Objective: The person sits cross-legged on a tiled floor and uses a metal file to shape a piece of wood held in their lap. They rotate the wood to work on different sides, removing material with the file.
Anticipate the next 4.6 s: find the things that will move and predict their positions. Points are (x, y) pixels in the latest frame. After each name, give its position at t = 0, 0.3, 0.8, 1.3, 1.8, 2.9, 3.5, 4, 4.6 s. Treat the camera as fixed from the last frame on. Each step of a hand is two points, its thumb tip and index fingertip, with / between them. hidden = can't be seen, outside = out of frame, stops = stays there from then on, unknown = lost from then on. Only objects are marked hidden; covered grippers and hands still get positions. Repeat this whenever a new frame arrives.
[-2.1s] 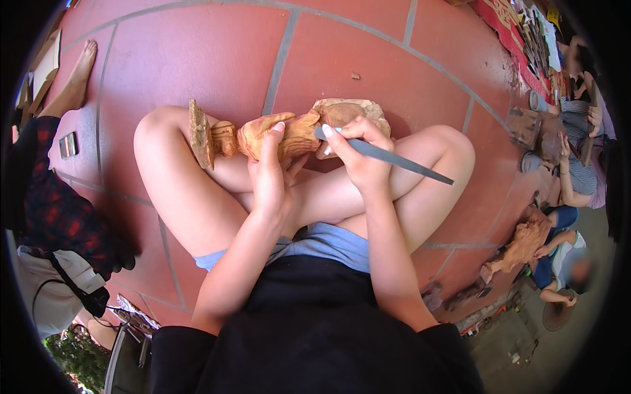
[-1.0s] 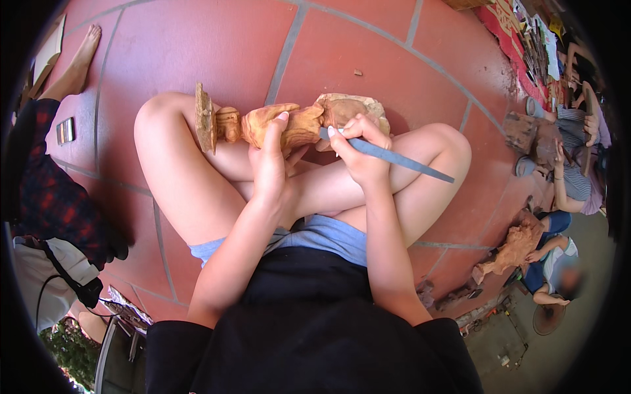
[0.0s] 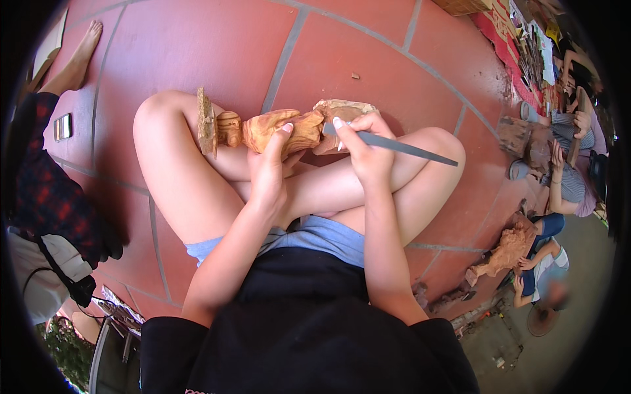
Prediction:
long flat metal file: (390, 145) (399, 133) (381, 124) (377, 123) (369, 118) (399, 139) (414, 124) (441, 154) (408, 145)
left hand: (288, 126)/(283, 118) (296, 137)/(286, 114) (296, 157)/(286, 117) (295, 158)/(280, 116) (296, 149)/(288, 115) (291, 142)/(284, 112) (292, 154)/(285, 116) (302, 149)/(283, 107) (247, 111)/(272, 97)
right hand: (341, 121)/(350, 132) (362, 113)/(358, 110) (331, 119)/(324, 129) (330, 117)/(323, 124) (321, 112)/(316, 122) (349, 122)/(348, 123) (356, 114)/(353, 120) (404, 131)/(391, 134) (372, 134)/(365, 130)

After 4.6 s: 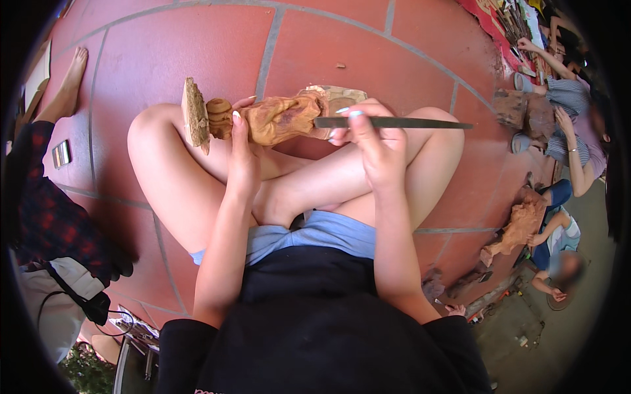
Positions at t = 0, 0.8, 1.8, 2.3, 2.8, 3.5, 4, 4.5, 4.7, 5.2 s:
carved wooden figurine: (283, 117) (271, 126) (268, 121) (266, 121) (264, 119) (268, 119) (272, 121) (265, 136) (263, 151) (237, 157)
long flat metal file: (393, 122) (355, 107) (339, 130) (343, 123) (336, 131) (348, 125) (370, 106) (483, 103) (485, 131) (476, 151)
left hand: (230, 113)/(255, 96) (228, 114)/(256, 109) (231, 109)/(259, 105) (230, 109)/(254, 105) (230, 106)/(254, 102) (230, 107)/(258, 103) (221, 113)/(248, 105) (183, 136)/(230, 120) (162, 153)/(225, 133) (186, 165)/(211, 133)
right hand: (354, 115)/(347, 114) (280, 103)/(287, 109) (276, 124)/(278, 112) (280, 128)/(279, 115) (273, 124)/(274, 111) (280, 129)/(277, 117) (331, 107)/(322, 97) (475, 114)/(475, 77) (490, 132)/(514, 88) (518, 176)/(470, 145)

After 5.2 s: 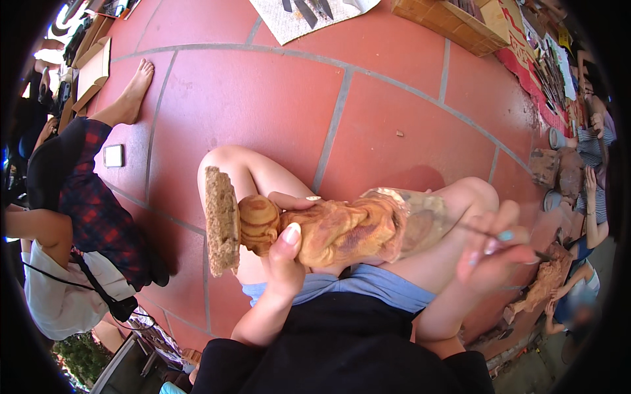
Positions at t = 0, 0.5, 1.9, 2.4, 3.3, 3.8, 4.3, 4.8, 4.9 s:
carved wooden figurine: (333, 230) (323, 219) (304, 196) stops
long flat metal file: (505, 241) (432, 256) (364, 139) (363, 138) (351, 130) (338, 118) (336, 122) (339, 121) (334, 124)
left hand: (294, 232)/(306, 202) (288, 199)/(297, 192) (267, 169)/(291, 174) (268, 167)/(291, 174) (266, 170)/(288, 178) stops
right hand: (531, 260)/(501, 237) (384, 251)/(387, 236) (304, 179)/(306, 180) (307, 176)/(308, 176) (302, 179)/(303, 181) (299, 165)/(299, 169) (298, 172)/(298, 175) stops

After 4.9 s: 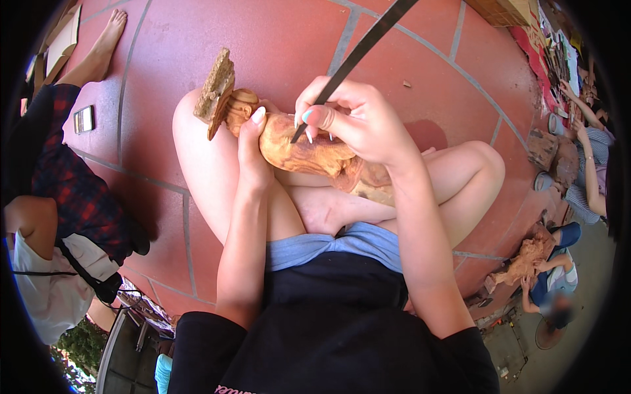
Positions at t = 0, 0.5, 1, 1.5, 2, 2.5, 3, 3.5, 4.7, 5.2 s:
long flat metal file: (355, 58) (355, 60) (367, 58) (365, 56) (353, 58) (373, 58) (420, 163) (385, 206) (403, 210) (401, 124)
left hand: (255, 112)/(282, 119) (257, 113)/(281, 120) (257, 112)/(284, 113) (258, 111)/(285, 116) (254, 111)/(283, 115) (257, 108)/(278, 116) (253, 133)/(283, 135) (252, 130)/(283, 127) (255, 121)/(284, 127) (255, 121)/(284, 125)
right hand: (303, 112)/(301, 117) (304, 114)/(302, 119) (307, 110)/(304, 113) (308, 105)/(305, 108) (302, 113)/(303, 114) (312, 97)/(308, 99) (358, 163)/(352, 151) (318, 171)/(321, 160) (315, 185)/(312, 167) (338, 129)/(327, 135)

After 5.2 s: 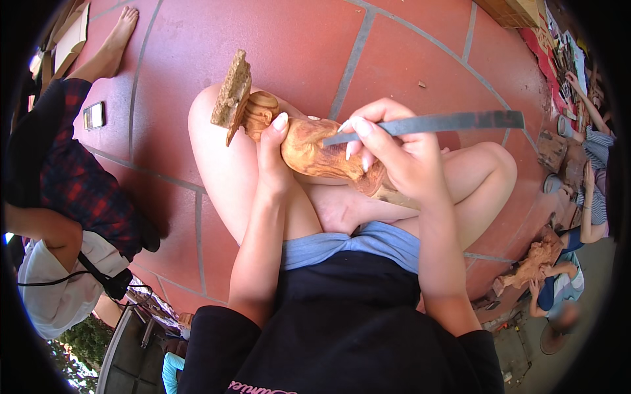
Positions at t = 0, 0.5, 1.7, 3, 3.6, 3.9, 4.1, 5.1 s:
long flat metal file: (424, 123) (415, 128) (413, 120) (417, 131) (421, 142) (423, 149) (417, 154) (418, 129)
right hand: (364, 127)/(353, 132) (351, 131)/(343, 132) (351, 127)/(342, 129) (352, 133)/(345, 137) (354, 136)/(349, 142) (355, 140)/(352, 144) (348, 144)/(345, 146) (354, 128)/(346, 131)

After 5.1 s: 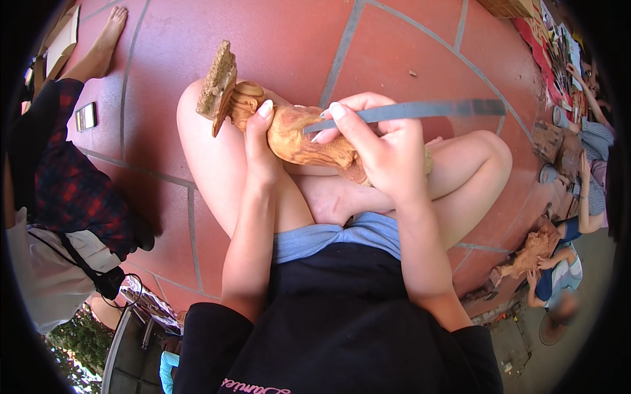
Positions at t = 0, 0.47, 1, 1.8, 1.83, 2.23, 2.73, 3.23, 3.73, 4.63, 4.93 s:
carved wooden figurine: (310, 139) (309, 140) (323, 153) (337, 138) (337, 137) (336, 136) (322, 141) (317, 141) (320, 143) (322, 143) (325, 141)
long flat metal file: (405, 110) (403, 100) (472, 136) (454, 163) (453, 160) (453, 128) (437, 126) (427, 140) (430, 143) stops
left hand: (262, 107)/(301, 105) (264, 110)/(304, 108) (271, 135)/(298, 115) (282, 113)/(289, 115) (284, 113)/(289, 116) (298, 107)/(306, 116) (278, 90)/(297, 100) (275, 90)/(295, 98) (276, 95)/(298, 106) (280, 91)/(298, 100) (282, 86)/(298, 98)
right hand: (338, 111)/(330, 115) (343, 106)/(336, 115) (446, 124)/(431, 126) (391, 158)/(396, 144) (386, 154)/(391, 142) (391, 131)/(385, 128) (358, 128)/(363, 122) (345, 125)/(352, 125) (354, 132)/(363, 127) (357, 134)/(363, 128) (360, 134)/(368, 129)

